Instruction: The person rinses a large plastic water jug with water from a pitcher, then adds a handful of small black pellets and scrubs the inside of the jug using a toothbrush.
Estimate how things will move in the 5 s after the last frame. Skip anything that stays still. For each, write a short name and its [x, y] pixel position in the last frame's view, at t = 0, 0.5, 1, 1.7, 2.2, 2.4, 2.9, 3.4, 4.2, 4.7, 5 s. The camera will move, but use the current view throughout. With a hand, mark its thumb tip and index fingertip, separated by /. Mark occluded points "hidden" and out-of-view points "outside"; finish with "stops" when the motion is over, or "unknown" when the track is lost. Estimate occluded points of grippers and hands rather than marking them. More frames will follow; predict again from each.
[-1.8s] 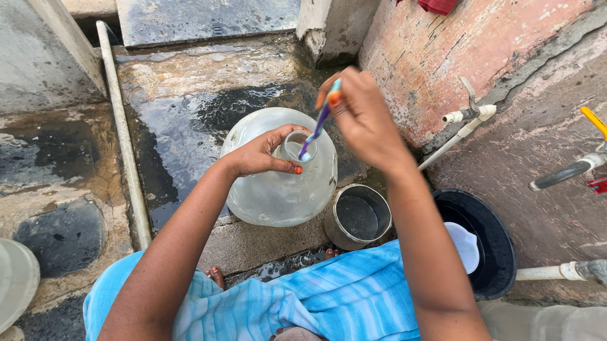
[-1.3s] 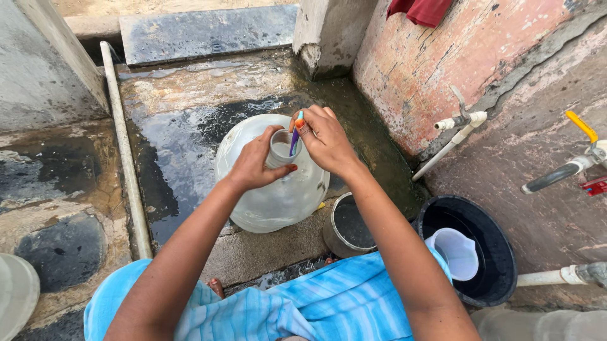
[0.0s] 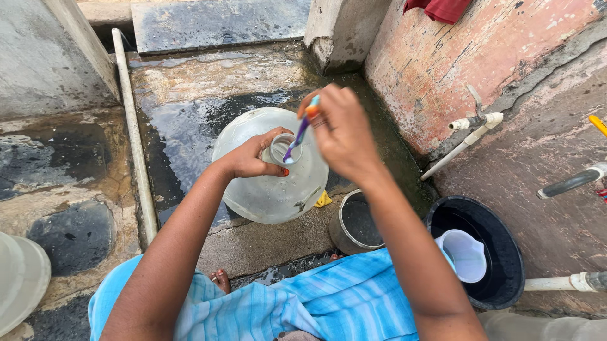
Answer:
purple and teal toothbrush: [302, 131] [305, 128] [284, 146] [302, 135] [295, 145] [309, 125] [313, 124] [309, 130] [318, 114] [319, 117] [295, 142]
large translucent plastic water jug: [270, 166] [271, 167] [276, 168] [277, 159] [278, 162] [276, 161] [281, 161] stops
left hand: [284, 178]/[296, 142] [282, 179]/[298, 143] [288, 182]/[295, 144] [300, 168]/[289, 127] [281, 170]/[286, 133] [279, 172]/[289, 133] [288, 173]/[294, 130] [302, 163]/[296, 126] [285, 167]/[294, 129] [283, 167]/[299, 129] [287, 169]/[298, 125]
right hand: [312, 115]/[309, 119] [309, 112]/[309, 117] [294, 142]/[286, 133] [321, 113]/[311, 122] [301, 122]/[298, 125] [321, 104]/[314, 111] [323, 106]/[319, 112] [319, 110]/[317, 115] [332, 93]/[326, 103] [336, 91]/[328, 100] [303, 115]/[304, 119]

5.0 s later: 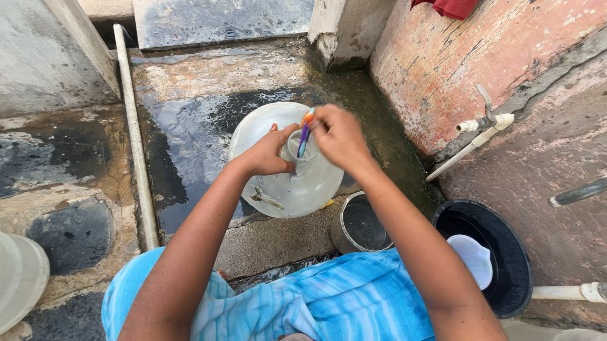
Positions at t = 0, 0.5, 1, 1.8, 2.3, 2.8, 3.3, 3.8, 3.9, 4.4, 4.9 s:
purple and teal toothbrush: [303, 145] [307, 144] [307, 143] [308, 134] [315, 124] [322, 122] [324, 125] [320, 129] [330, 128] [325, 134] [297, 141]
left hand: [293, 171]/[305, 127] [303, 173]/[297, 125] [288, 173]/[296, 122] [304, 174]/[298, 125] [300, 170]/[296, 124] [302, 185]/[302, 127] [302, 175]/[297, 128] [301, 174]/[298, 129] [300, 174]/[300, 130] [299, 177]/[299, 129] [289, 170]/[290, 131]
right hand: [311, 117]/[312, 121] [315, 118]/[316, 121] [316, 114]/[316, 120] [320, 111]/[316, 115] [329, 97]/[324, 108] [333, 97]/[327, 108] [334, 104]/[329, 111] [327, 111]/[322, 117] [339, 110]/[333, 118] [335, 120]/[328, 121] [314, 122]/[311, 126]

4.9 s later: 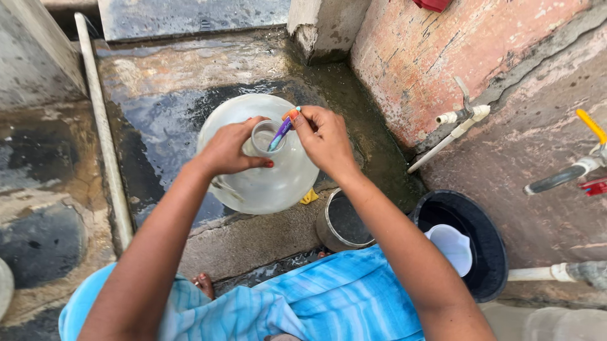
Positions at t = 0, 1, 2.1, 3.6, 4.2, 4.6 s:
purple and teal toothbrush: [278, 138] [295, 133] [293, 131] [298, 135] [307, 135] [304, 136]
right hand: [295, 117]/[292, 122] [307, 112]/[302, 119] [306, 116]/[301, 112] [307, 114]/[306, 117] [320, 112]/[319, 114] [308, 128]/[306, 125]

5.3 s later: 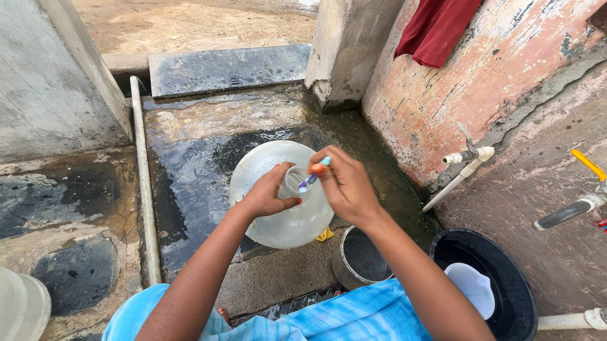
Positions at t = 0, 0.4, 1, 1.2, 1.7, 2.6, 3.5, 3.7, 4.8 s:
purple and teal toothbrush: [314, 176] [314, 175] [320, 177] [305, 181] [303, 183] [321, 169] [316, 172] [317, 171] [330, 160]
left hand: [298, 203]/[295, 166] [299, 203]/[296, 166] [300, 204]/[297, 166] [301, 206]/[300, 168] [302, 205]/[301, 164] [306, 198]/[292, 163] [306, 211]/[308, 172] stops
right hand: [316, 168]/[314, 171] [318, 163]/[315, 168] [323, 161]/[320, 168] [305, 164]/[304, 168] [302, 169]/[301, 172] [331, 149]/[323, 158] [326, 154]/[321, 158] [331, 153]/[325, 156] [349, 137]/[342, 144]

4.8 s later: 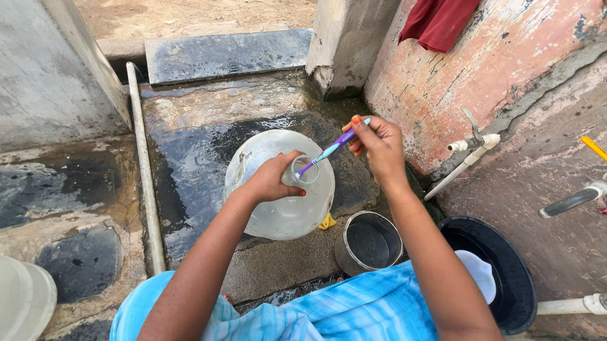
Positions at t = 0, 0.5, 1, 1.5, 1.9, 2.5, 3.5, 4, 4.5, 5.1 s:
purple and teal toothbrush: [331, 149] [341, 145] [323, 156] [320, 161] [310, 168] [304, 171] [312, 158] [326, 155] [310, 162] [313, 160]
right hand: [351, 125]/[343, 132] [363, 122]/[355, 125] [341, 132]/[334, 138] [340, 136]/[334, 143] [322, 148]/[317, 151] [315, 152]/[313, 153] [328, 143]/[323, 147] [346, 135]/[339, 137] [323, 146]/[318, 147] [322, 149]/[318, 150]

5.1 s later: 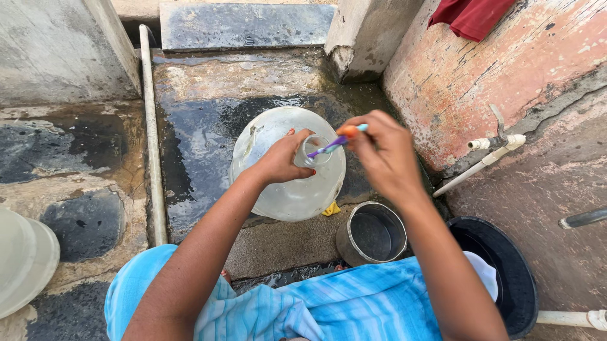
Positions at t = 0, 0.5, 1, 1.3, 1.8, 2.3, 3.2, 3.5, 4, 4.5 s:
purple and teal toothbrush: [334, 144] [330, 149] [323, 151] [333, 151] [343, 151] [344, 148] [322, 155] [331, 146] [330, 151] [322, 152]
right hand: [345, 133]/[340, 134] [342, 138]/[337, 138] [335, 131]/[329, 136] [346, 137]/[340, 140] [356, 131]/[352, 143] [355, 128]/[353, 140] [325, 139]/[323, 141] [347, 126]/[340, 134] [346, 127]/[340, 132] [336, 131]/[331, 133]

